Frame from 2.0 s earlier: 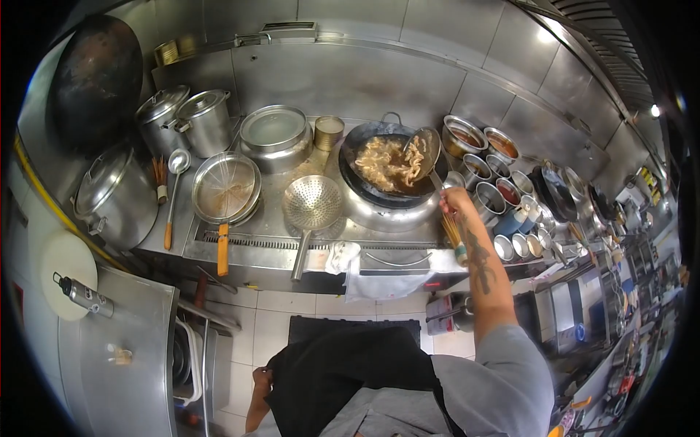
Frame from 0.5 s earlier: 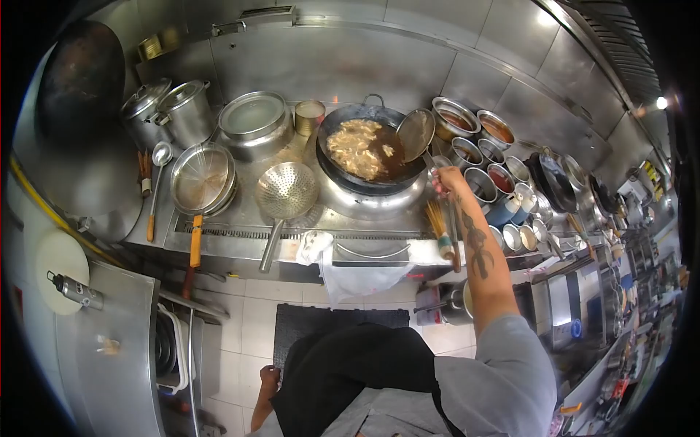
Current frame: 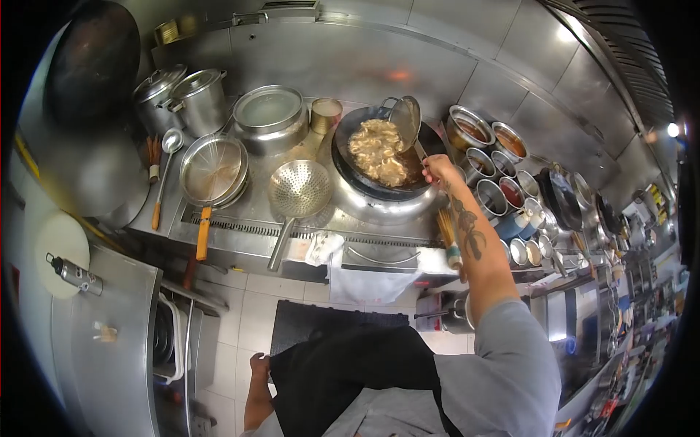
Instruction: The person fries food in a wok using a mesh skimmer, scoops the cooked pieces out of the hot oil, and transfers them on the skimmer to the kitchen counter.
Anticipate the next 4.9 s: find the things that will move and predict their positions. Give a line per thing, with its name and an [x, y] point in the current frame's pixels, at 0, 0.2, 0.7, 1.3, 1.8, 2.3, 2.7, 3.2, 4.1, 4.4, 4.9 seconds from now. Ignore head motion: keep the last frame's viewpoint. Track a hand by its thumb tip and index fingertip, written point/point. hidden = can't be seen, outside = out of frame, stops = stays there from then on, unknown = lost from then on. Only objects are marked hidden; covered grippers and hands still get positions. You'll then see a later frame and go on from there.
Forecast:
round wire mesh skimmer: [407, 126] [394, 125] [430, 141] [432, 147] [439, 152] [446, 157] [417, 156] [421, 146] [416, 131] [408, 128] [396, 120]
fried meat pieces: [377, 151] [380, 154] [400, 167] [400, 167] [400, 167] [400, 167] [396, 160] [392, 159] stops
left hand: [268, 358]/[264, 355] [277, 367]/[275, 366] [365, 330]/[362, 329] [439, 297]/[431, 281] [435, 302]/[432, 286] [337, 367]/[325, 364] [329, 396]/[319, 394] [299, 375]/[292, 367] [294, 372]/[290, 372] [302, 380]/[295, 371] [291, 374]/[288, 372]
right hand: [427, 162]/[423, 164] [424, 163]/[422, 168] [474, 182]/[468, 182] [474, 189]/[468, 190] unknown

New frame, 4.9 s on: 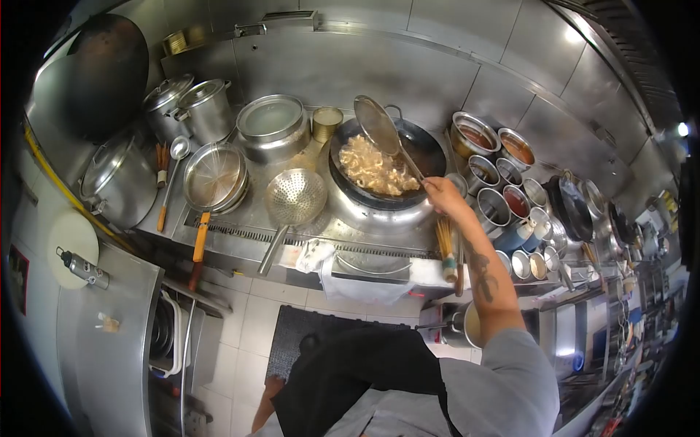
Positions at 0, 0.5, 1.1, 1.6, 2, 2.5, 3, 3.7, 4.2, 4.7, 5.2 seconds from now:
round wire mesh skimmer: [378, 128] [431, 136] [409, 174] [397, 136] [383, 133] [415, 140] [393, 141] [412, 130] [408, 173] [378, 160] [383, 156]
fried meat pieces: [374, 167] [374, 167] [357, 166] [350, 159] [340, 165] [340, 165] [349, 166] [363, 165] [366, 167] [365, 153] [369, 151]
left hand: [281, 377]/[278, 375] [267, 361]/[265, 359] [266, 361]/[265, 358] [267, 365]/[264, 361] [268, 324]/[268, 323] outside outside/[296, 423] [266, 335]/[267, 323] [255, 389]/[257, 382] [254, 370]/[254, 360] [264, 376]/[263, 370]
right hand: [428, 184]/[423, 183] [462, 195]/[457, 197] [448, 212]/[442, 213] [427, 193]/[423, 197] [420, 191]/[415, 192] [436, 190]/[432, 191] [415, 180]/[413, 185] [453, 183]/[449, 186] [454, 217]/[448, 218] [410, 202]/[408, 204] [416, 201]/[413, 202]

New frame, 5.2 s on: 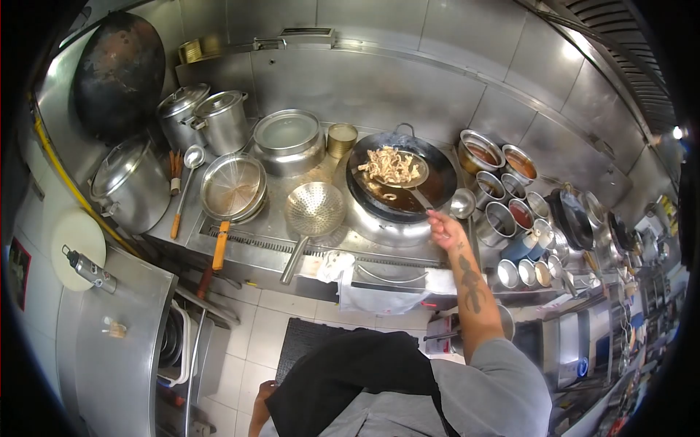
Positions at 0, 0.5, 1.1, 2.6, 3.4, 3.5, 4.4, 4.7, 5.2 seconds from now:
round wire mesh skimmer: [406, 172] [412, 159] [394, 170] [419, 147] [412, 164] [407, 166] [374, 164] [345, 171] [327, 166]
fried meat pieces: [390, 166] [411, 149] [394, 167] [315, 208] stops
right hand: [436, 213]/[432, 213] [447, 224]/[441, 222] [437, 232]/[429, 232] [434, 214]/[429, 216] [436, 211]/[432, 211] [436, 212]/[431, 212] [432, 230]/[424, 229] [407, 238]/[399, 239] [375, 235]/[374, 243]

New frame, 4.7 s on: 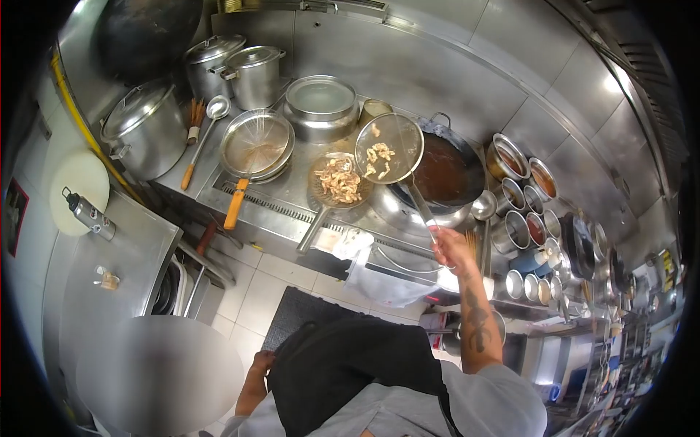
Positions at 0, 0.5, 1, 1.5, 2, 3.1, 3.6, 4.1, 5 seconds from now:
round wire mesh skimmer: [390, 150] [375, 142] [449, 145] [479, 167] [451, 176] [423, 108] [363, 114] [353, 95] [257, 140]
left hand: [275, 358]/[274, 354] [273, 359]/[272, 354] [278, 349]/[279, 346] [285, 349]/[286, 347] [294, 367]/[297, 364] [245, 330]/[246, 325] [245, 351]/[244, 349] [235, 318]/[238, 318] [228, 226]/[239, 227]
right hand: [440, 231]/[432, 231] [410, 222]/[407, 230] [476, 214]/[469, 212] [506, 221]/[500, 221] [500, 228]/[494, 228] [435, 164]/[429, 162] [366, 161]/[366, 163] [342, 157]/[340, 156] [258, 208]/[260, 209]

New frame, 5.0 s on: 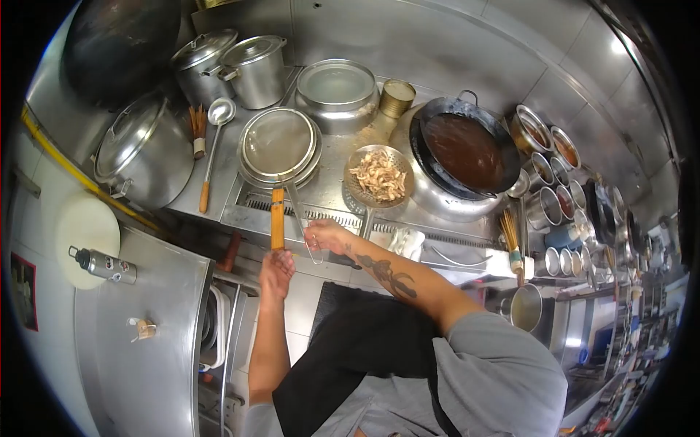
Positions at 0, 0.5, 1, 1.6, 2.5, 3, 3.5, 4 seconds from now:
perforated steel strainer scoop: [378, 177] [378, 177] [380, 176] [413, 190] outside outside outside outside
fried meat pieces: [378, 176] [378, 176] [381, 175] [427, 195] outside outside outside outside
left hand: [272, 254]/[284, 252] [348, 255]/[357, 257] [380, 238]/[380, 235] [414, 289]/[412, 277] outside outside outside outside
right hand: [306, 230]/[307, 231] [329, 237]/[332, 228] [428, 286]/[425, 280] [470, 371]/[474, 360] outside outside outside outside

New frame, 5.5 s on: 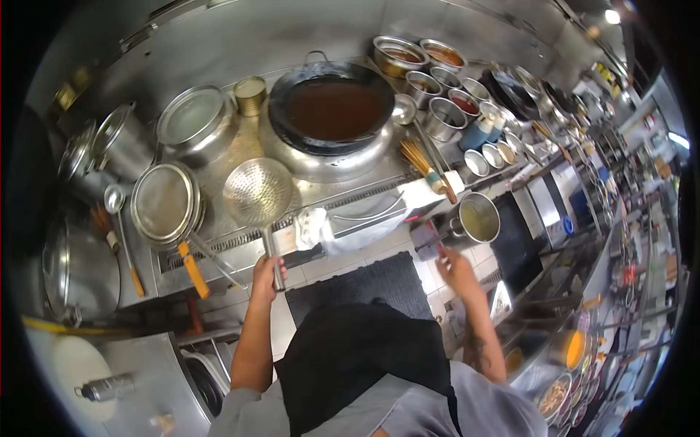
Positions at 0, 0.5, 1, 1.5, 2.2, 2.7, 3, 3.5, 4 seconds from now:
long steel ladle with dark wooden grip: [402, 109] [402, 109] [405, 107] [404, 107] [267, 3] [169, 9] [145, 28] [178, 30] outside
left hand: [276, 257]/[277, 256] [297, 266]/[289, 264] [302, 262]/[298, 263] [304, 274]/[299, 273] [286, 287]/[281, 283] [260, 313]/[266, 309] [293, 365]/[295, 366] [299, 362]/[301, 367] [286, 360]/[284, 359]
right hand: [441, 263]/[442, 252] [439, 180]/[444, 173] [438, 175]/[441, 171] [452, 167]/[450, 166] [342, 107]/[339, 100] [199, 56]/[202, 56] [180, 61]/[183, 61] [211, 70]/[214, 72] [372, 39]/[373, 41]

